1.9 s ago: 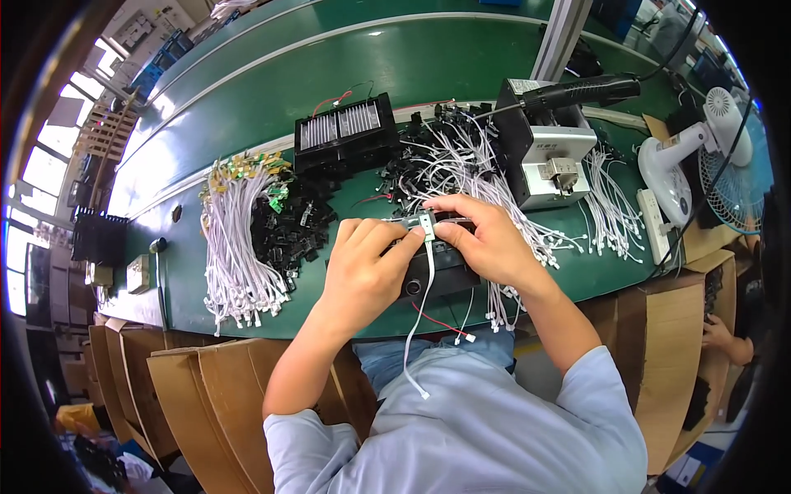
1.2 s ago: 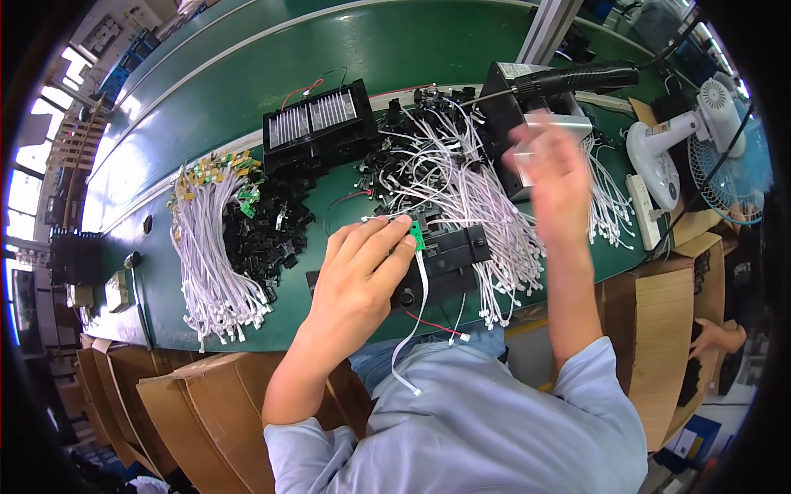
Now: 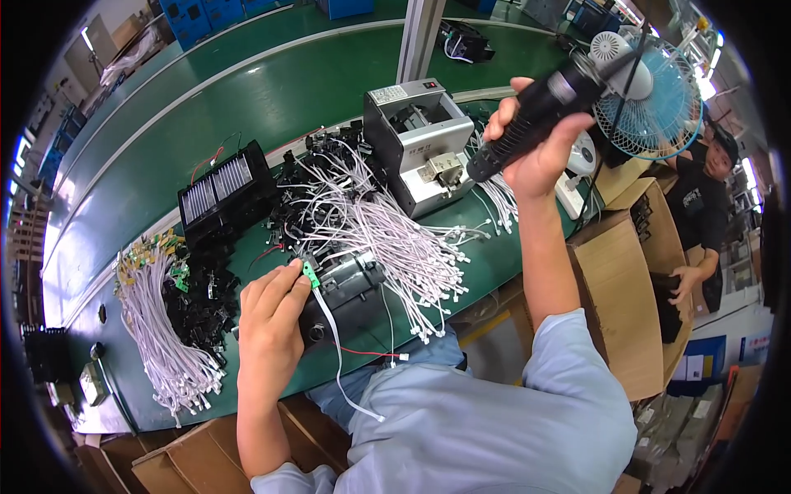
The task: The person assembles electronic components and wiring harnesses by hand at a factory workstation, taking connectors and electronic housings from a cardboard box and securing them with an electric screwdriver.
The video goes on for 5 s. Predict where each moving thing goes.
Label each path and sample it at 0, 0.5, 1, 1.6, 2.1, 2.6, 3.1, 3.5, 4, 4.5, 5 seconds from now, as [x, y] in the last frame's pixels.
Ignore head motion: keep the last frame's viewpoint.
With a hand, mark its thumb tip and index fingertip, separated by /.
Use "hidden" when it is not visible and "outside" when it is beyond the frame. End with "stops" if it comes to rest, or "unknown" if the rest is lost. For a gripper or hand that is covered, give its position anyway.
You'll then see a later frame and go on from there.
black plastic housing with heat sink: [328, 304] [328, 304] [328, 304] [328, 304] [328, 304] [328, 304] [330, 312] [323, 308] [323, 287] [324, 282] [174, 102]
green circuit board with white ribbon cable: [310, 277] [323, 266] [331, 267] [340, 263] [343, 265] [340, 267] [324, 280] [321, 271] [301, 252] [295, 243] [138, 160]
black electric screwdriver: [541, 111] [437, 95] [316, 130] [309, 147] [248, 195] [252, 182] [460, 61] [449, 81] stops
left hand: [294, 305]/[302, 281] [300, 303]/[310, 275] [306, 307]/[311, 278] [314, 304]/[313, 282] [319, 307]/[317, 287] [318, 309]/[319, 286] [306, 306]/[296, 280] [302, 297]/[293, 282] [319, 303]/[247, 209] [312, 320]/[275, 219] unknown
right hand: [599, 128]/[514, 81] [649, 40]/outside [589, 9]/[269, 5] outside/[239, 71] outside/[169, 146] outside/[160, 143] [495, 27]/[464, 39] [481, 55]/[472, 61] [382, 250]/[374, 243] [362, 301]/[382, 250] [182, 68]/outside

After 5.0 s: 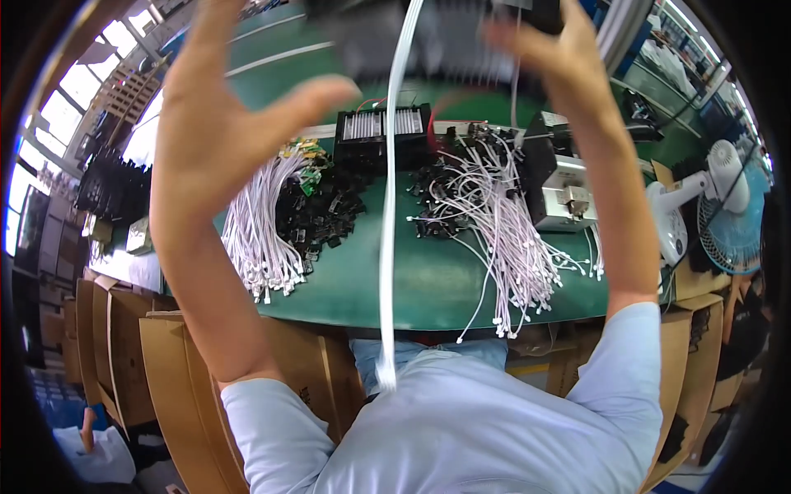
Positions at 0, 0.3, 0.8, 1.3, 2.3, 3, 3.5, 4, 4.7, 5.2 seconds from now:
black plastic housing with heat sink: [433, 37] [434, 51] [435, 59] [467, 65] stops
green circuit board with white ribbon cable: [402, 56] [397, 29] [427, 82] [448, 94] stops
small black plastic connector housing: hidden hidden hidden hidden [380, 236] [396, 234] [315, 257] [394, 280] [434, 287] [437, 289]
thin white wire with small end board: hidden hidden hidden hidden hidden [686, 231] [398, 290] [411, 286] [378, 286] [382, 285]
left hand: [344, 95]/outside [303, 182]/[293, 170] [328, 228]/[321, 211] [359, 217]/[358, 207] [380, 245]/[378, 226] [383, 225]/[392, 230] [301, 249]/[307, 243] [397, 291]/[397, 270] [433, 298]/[437, 271] [432, 300]/[429, 256]
right hand: [489, 24]/outside outside [437, 82]/[428, 37] [513, 166]/[498, 122] [616, 200]/[617, 203] [678, 235]/[678, 231] [415, 311]/[409, 304] [453, 263]/[449, 252] [461, 303]/[450, 293] [460, 304]/[448, 294]

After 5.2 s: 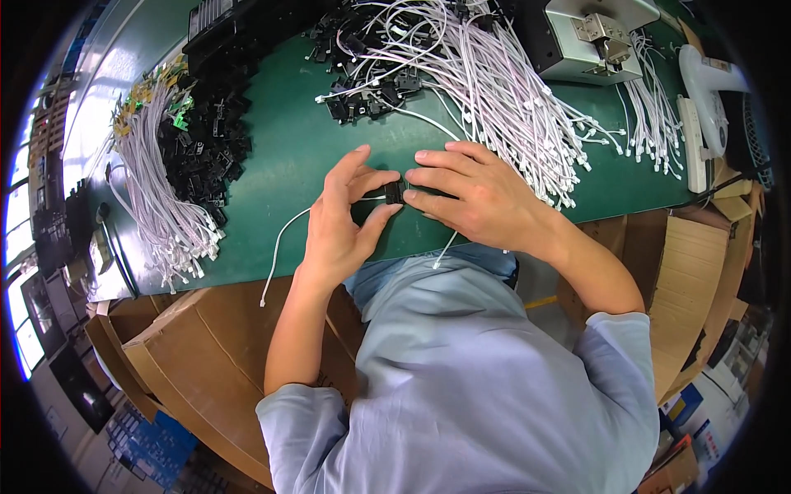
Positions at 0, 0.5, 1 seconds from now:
left hand: [392, 206]/[364, 148] [395, 200]/[401, 133] [407, 215]/[413, 167]
right hand: [435, 206]/[413, 195] [438, 209]/[413, 187] [427, 228]/[413, 208]

